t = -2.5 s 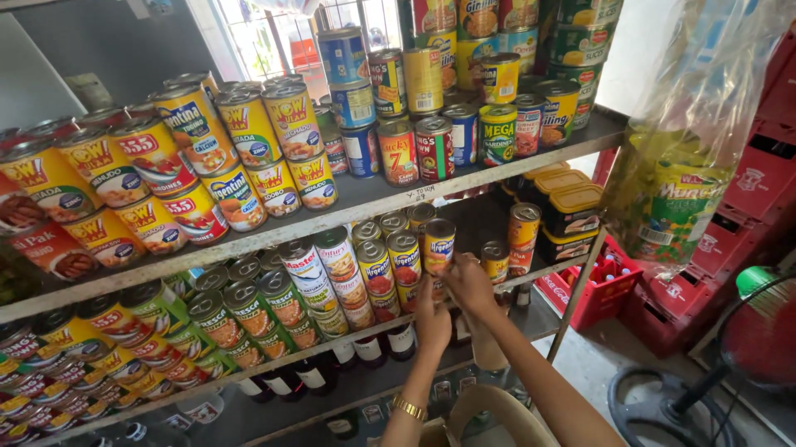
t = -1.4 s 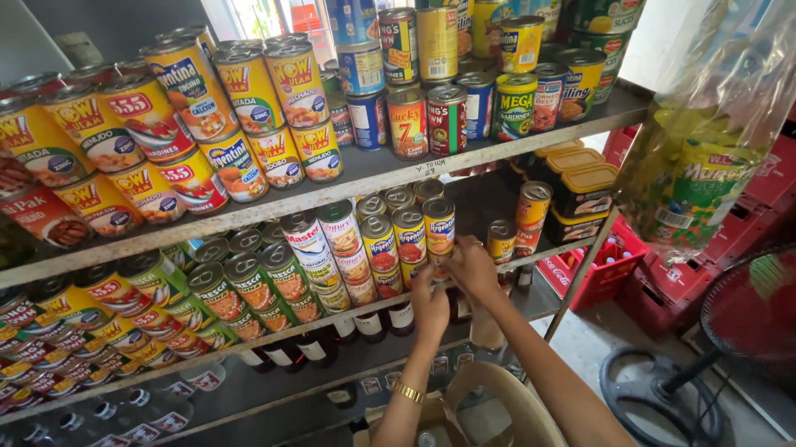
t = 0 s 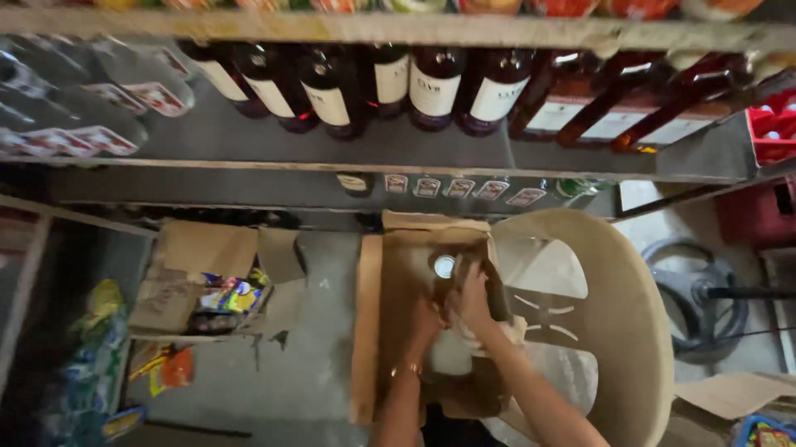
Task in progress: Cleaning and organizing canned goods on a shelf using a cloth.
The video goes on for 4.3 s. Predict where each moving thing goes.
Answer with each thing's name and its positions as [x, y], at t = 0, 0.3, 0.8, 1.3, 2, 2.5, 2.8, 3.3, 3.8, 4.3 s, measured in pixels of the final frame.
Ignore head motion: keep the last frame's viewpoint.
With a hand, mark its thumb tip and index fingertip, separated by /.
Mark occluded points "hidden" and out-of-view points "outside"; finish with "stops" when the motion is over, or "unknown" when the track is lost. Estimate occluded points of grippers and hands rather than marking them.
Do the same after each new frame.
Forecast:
beige cleaning cloth: [470, 310] [446, 351] [497, 333] outside hidden hidden hidden hidden hidden hidden
yellow-orange Argentina can: [444, 267] [435, 283] [427, 325] [473, 378] outside outside outside outside outside outside
left hand: [436, 303]/[429, 290] [436, 289]/[425, 269] [424, 298]/[430, 289] [467, 360]/[491, 347] outside outside outside outside outside outside
right hand: [453, 293]/[467, 258] [430, 287]/[440, 260] [501, 328]/[506, 279] outside unknown

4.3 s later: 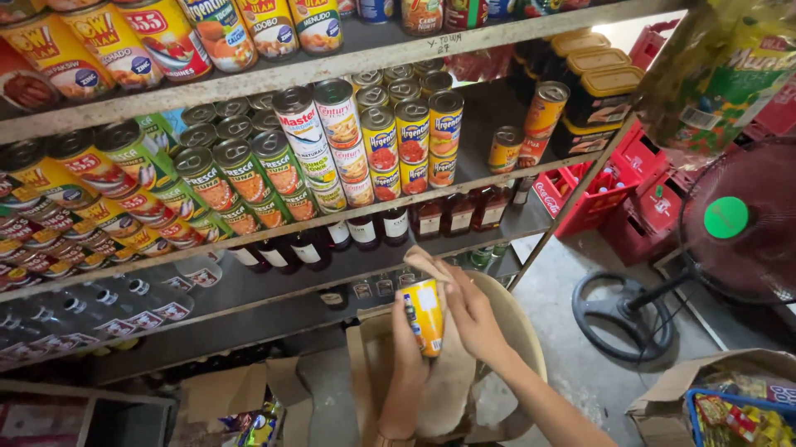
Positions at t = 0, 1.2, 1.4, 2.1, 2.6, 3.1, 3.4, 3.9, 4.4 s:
beige cleaning cloth: [450, 366] [445, 359] [418, 304] [424, 305] [422, 308] [474, 342] [503, 338] [497, 228] [473, 240]
yellow-orange Argentina can: [423, 317] [412, 306] [414, 311] [422, 327] [427, 310] [431, 293] [477, 244] [481, 145] [468, 150]
left hand: [398, 296]/[426, 294] [383, 294]/[407, 286] [391, 298]/[413, 283] [406, 299]/[420, 284] [405, 304]/[426, 291] [408, 274]/[421, 271] [487, 239]/[472, 217] [467, 174]/[470, 164] [466, 172]/[464, 161]
right hand: [446, 292]/[437, 266] [444, 305]/[436, 274] [435, 321]/[429, 284] [440, 320]/[431, 283] [449, 328]/[438, 291] [477, 305]/[470, 296] [476, 274]/[483, 243] [475, 165]/[495, 148] [469, 168]/[482, 150]

